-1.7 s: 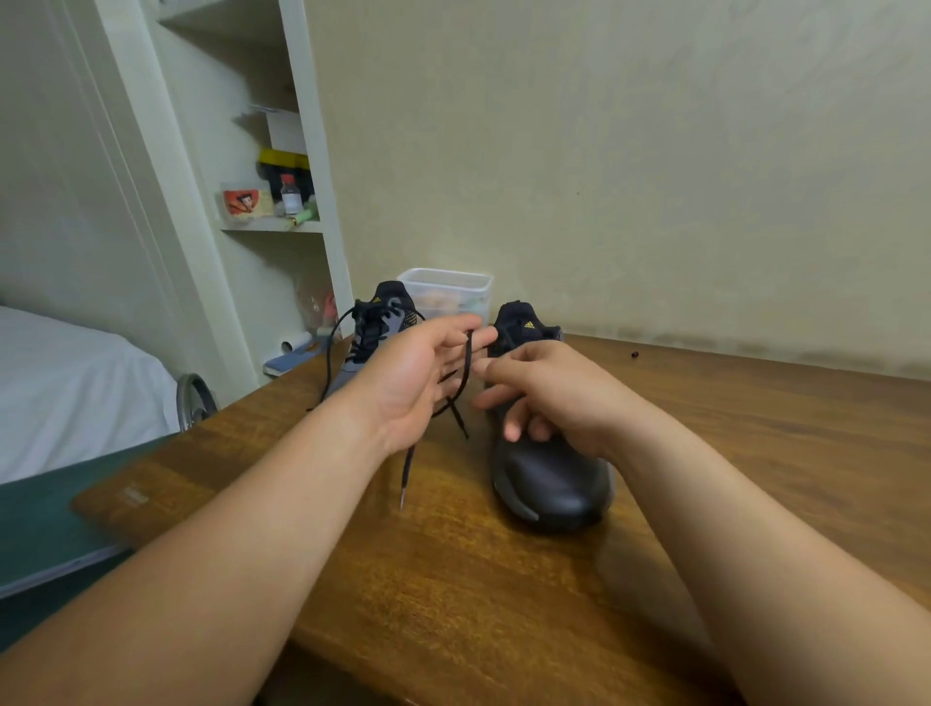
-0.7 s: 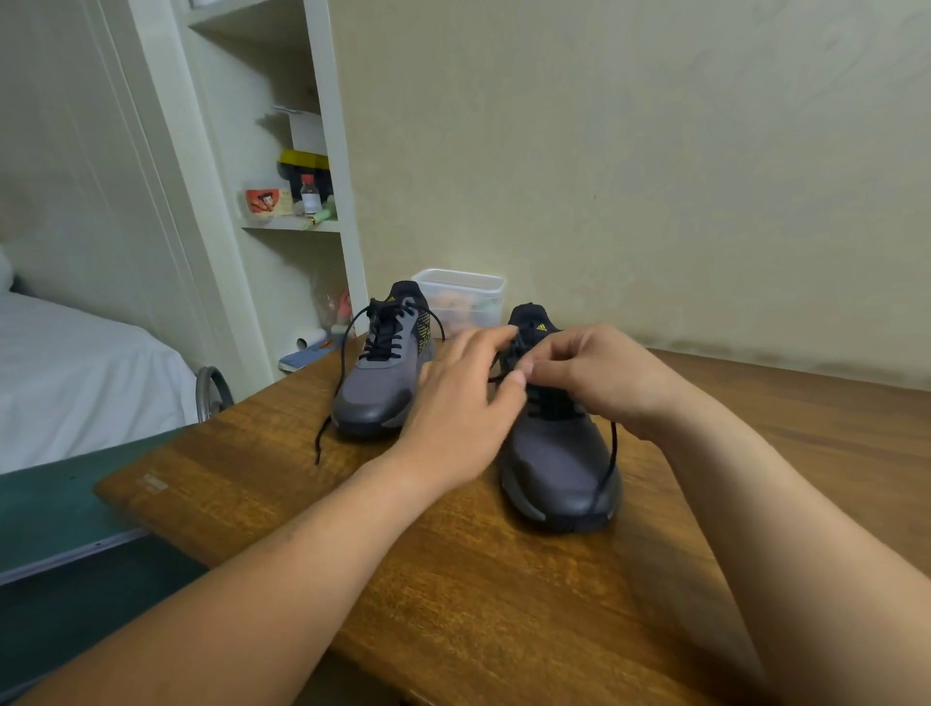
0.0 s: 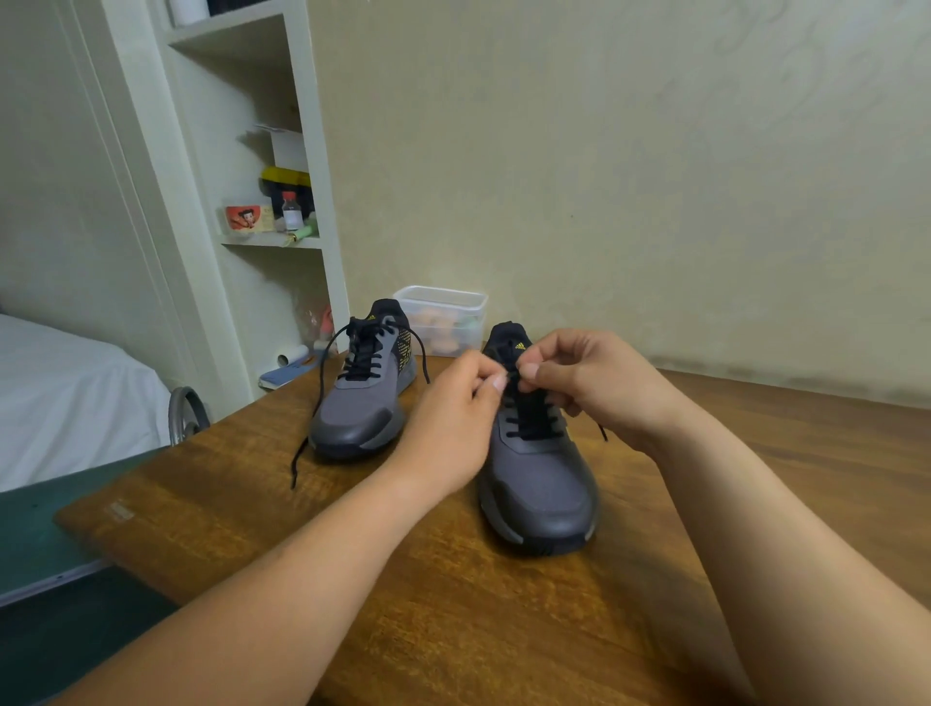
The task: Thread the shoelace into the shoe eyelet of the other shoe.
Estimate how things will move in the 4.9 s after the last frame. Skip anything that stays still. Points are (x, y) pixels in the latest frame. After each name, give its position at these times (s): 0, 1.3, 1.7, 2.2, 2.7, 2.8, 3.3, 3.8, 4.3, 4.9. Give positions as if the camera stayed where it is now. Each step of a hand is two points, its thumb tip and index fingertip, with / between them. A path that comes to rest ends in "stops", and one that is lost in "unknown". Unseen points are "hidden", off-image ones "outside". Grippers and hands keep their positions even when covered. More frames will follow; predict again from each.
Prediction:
black shoelace: (521, 387) (526, 389) (525, 392) (523, 388) (522, 388) (523, 390) (524, 393) (533, 395) (536, 392) (540, 391)
left hand: (495, 373)/(501, 382) (521, 346)/(528, 352) (528, 343)/(530, 353) (519, 344)/(522, 359) (519, 347)/(523, 361) (520, 348)/(526, 363) (531, 350)/(533, 364) (541, 352)/(538, 366) (545, 347)/(545, 358) (542, 350)/(546, 357)
right hand: (531, 370)/(527, 374) (554, 370)/(554, 349) (549, 374)/(548, 347) (549, 374)/(550, 348) (549, 374)/(549, 347) (551, 376)/(550, 347) (543, 366)/(555, 354) (554, 374)/(549, 358) (566, 353)/(561, 353) (564, 357)/(565, 362)

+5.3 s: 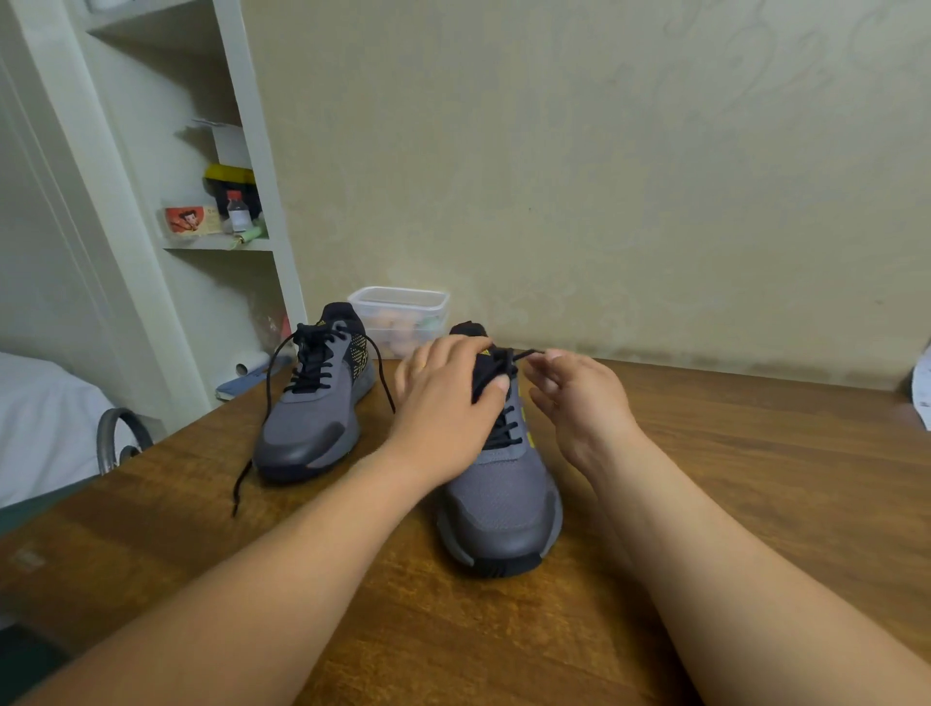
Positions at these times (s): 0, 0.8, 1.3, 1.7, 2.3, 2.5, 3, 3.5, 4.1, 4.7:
black shoelace: (502, 370) (489, 386) (484, 393) (485, 391) (484, 391) (483, 391) (484, 389) (476, 394) stops
grey and black sneaker: (498, 463) (495, 460) (489, 460) (488, 459) (484, 458) (485, 458) (487, 457) (476, 447) stops
left hand: (498, 371)/(489, 339) (477, 398)/(438, 345) (458, 385)/(446, 390) (464, 375)/(450, 375) (462, 370)/(447, 362) (419, 364)/(423, 385) (477, 404)/(459, 393) (445, 422)/(440, 412) (448, 416)/(455, 420) (462, 412)/(460, 415)
right hand: (548, 360)/(538, 356) (560, 362)/(552, 375) (525, 375)/(525, 394) (520, 380)/(523, 399) (582, 369)/(561, 382) (551, 364)/(553, 360) (535, 376)/(533, 383) (509, 424)/(508, 421) (504, 421)/(505, 425) (503, 412)/(505, 418)

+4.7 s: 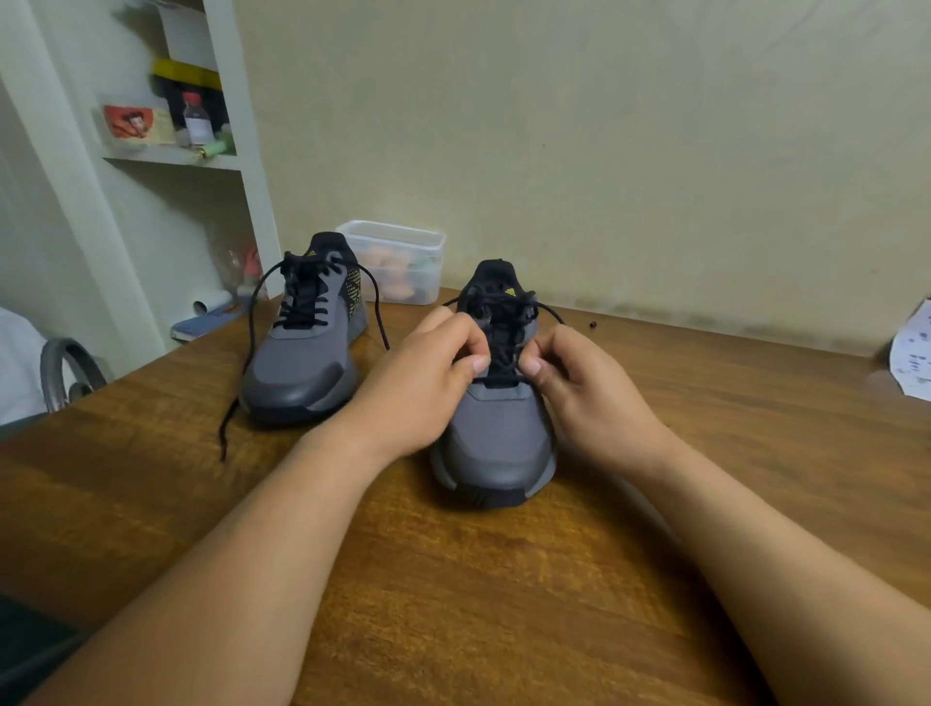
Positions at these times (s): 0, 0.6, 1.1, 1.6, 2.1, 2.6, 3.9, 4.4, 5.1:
left hand: (483, 357)/(481, 360) (476, 356)/(472, 361) (473, 361)/(477, 359) (476, 353)/(479, 358) (469, 352)/(473, 356) (466, 347)/(479, 345) (476, 351)/(491, 340) (482, 338)/(484, 343) (490, 351)/(485, 346)
right hand: (527, 358)/(529, 365) (524, 354)/(532, 364) (523, 367)/(524, 365) (520, 359)/(528, 367) (529, 360)/(534, 371) (534, 345)/(532, 367) (517, 353)/(514, 350) (525, 335)/(525, 343) (516, 354)/(518, 347)

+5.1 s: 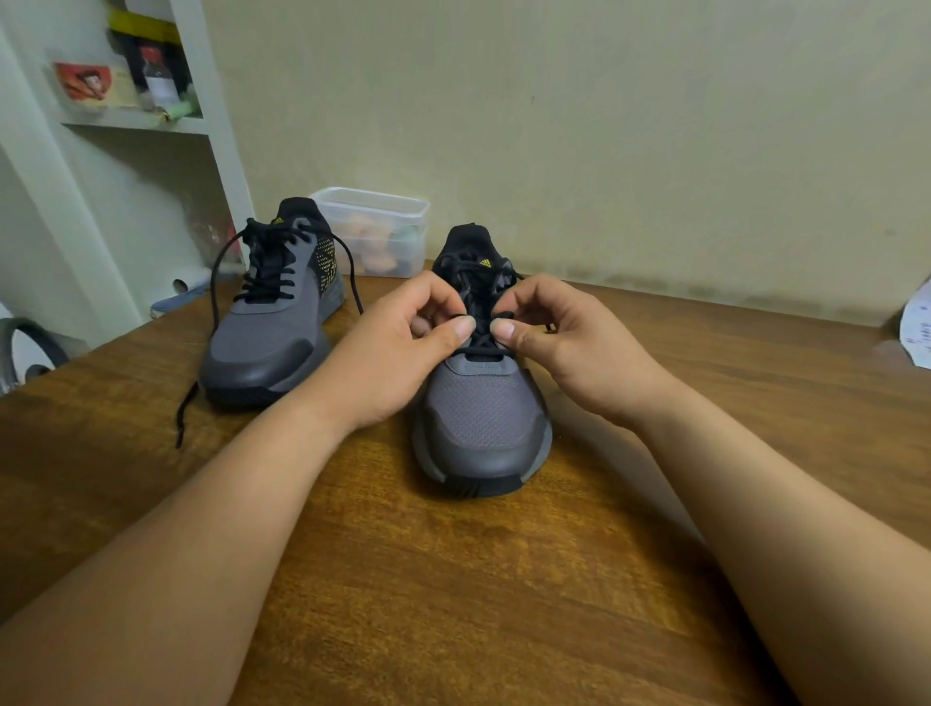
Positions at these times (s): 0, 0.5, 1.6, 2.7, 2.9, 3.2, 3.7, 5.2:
left hand: (469, 324)/(464, 319) (460, 315)/(459, 321) (448, 306)/(454, 306) (464, 296)/(458, 306) (458, 298)/(458, 306) (452, 289)/(456, 302) (458, 292)/(458, 301) (452, 288)/(454, 292)
right hand: (498, 327)/(501, 319) (502, 314)/(508, 324) (517, 313)/(510, 308) (506, 302)/(508, 311) (513, 300)/(511, 303) (516, 294)/(518, 306) (512, 287)/(509, 308) (513, 301)/(511, 311)

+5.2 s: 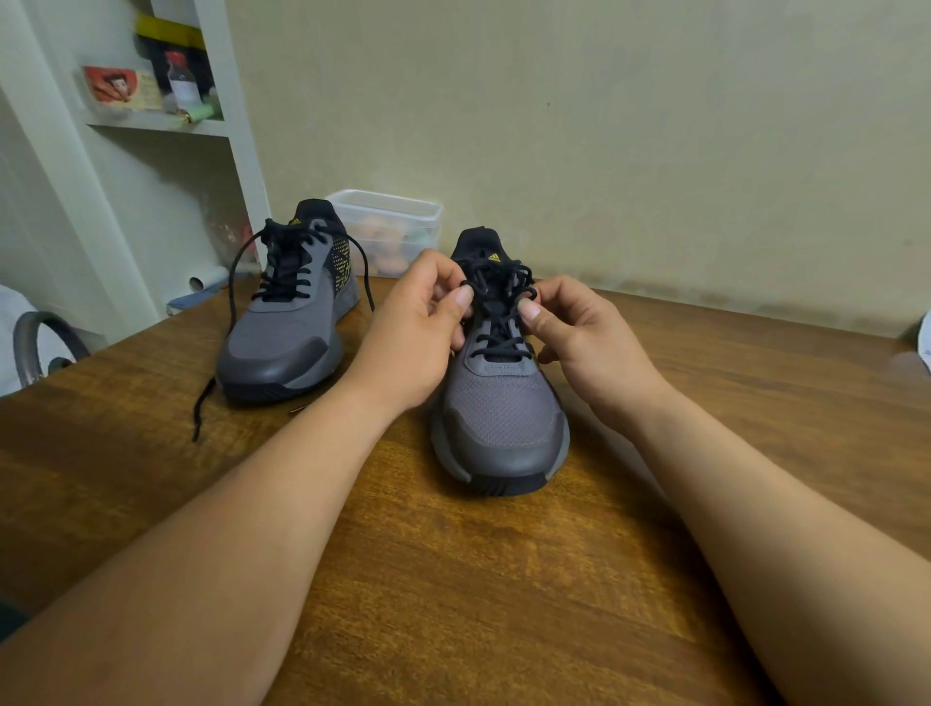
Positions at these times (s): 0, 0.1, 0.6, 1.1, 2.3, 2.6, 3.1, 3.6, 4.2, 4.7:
left hand: (465, 291)/(468, 294) (470, 292)/(469, 295) (464, 289)/(467, 296) (475, 300)/(474, 301) (498, 323)/(464, 302) (496, 320)/(464, 300) (491, 316)/(454, 298) (497, 312)/(456, 297) (487, 315)/(462, 293) (489, 317)/(458, 294)
right hand: (525, 305)/(523, 315) (526, 305)/(523, 314) (525, 305)/(522, 317) (532, 296)/(530, 302) (512, 314)/(521, 313) (503, 306)/(521, 311) (511, 311)/(529, 314) (510, 305)/(527, 310) (514, 310)/(533, 293) (513, 313)/(531, 297)

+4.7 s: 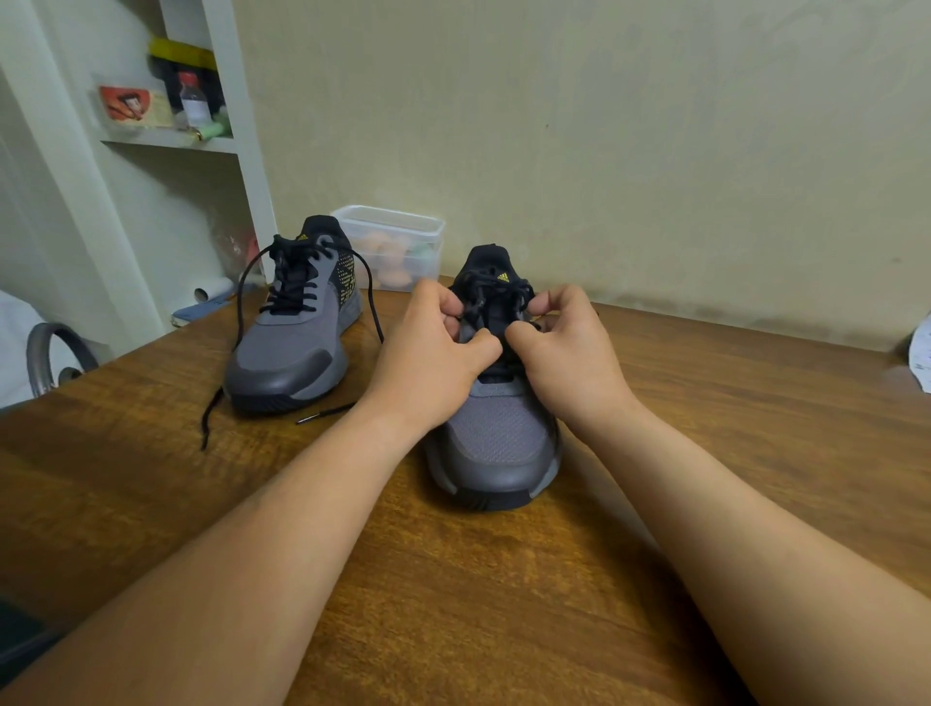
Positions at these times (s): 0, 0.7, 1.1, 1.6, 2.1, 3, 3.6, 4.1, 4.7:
left hand: (490, 330)/(459, 308) (490, 327)/(452, 338) (481, 323)/(451, 336) (496, 352)/(461, 344) (488, 373)/(469, 344) (469, 292)/(465, 290) (466, 292)/(467, 294) stops
right hand: (513, 326)/(531, 311) (506, 327)/(529, 320) (518, 333)/(531, 315) (499, 342)/(524, 327) (523, 385)/(518, 333) (520, 301)/(523, 300) (526, 294)/(523, 306) (525, 298)/(526, 307) (542, 293)/(538, 301)

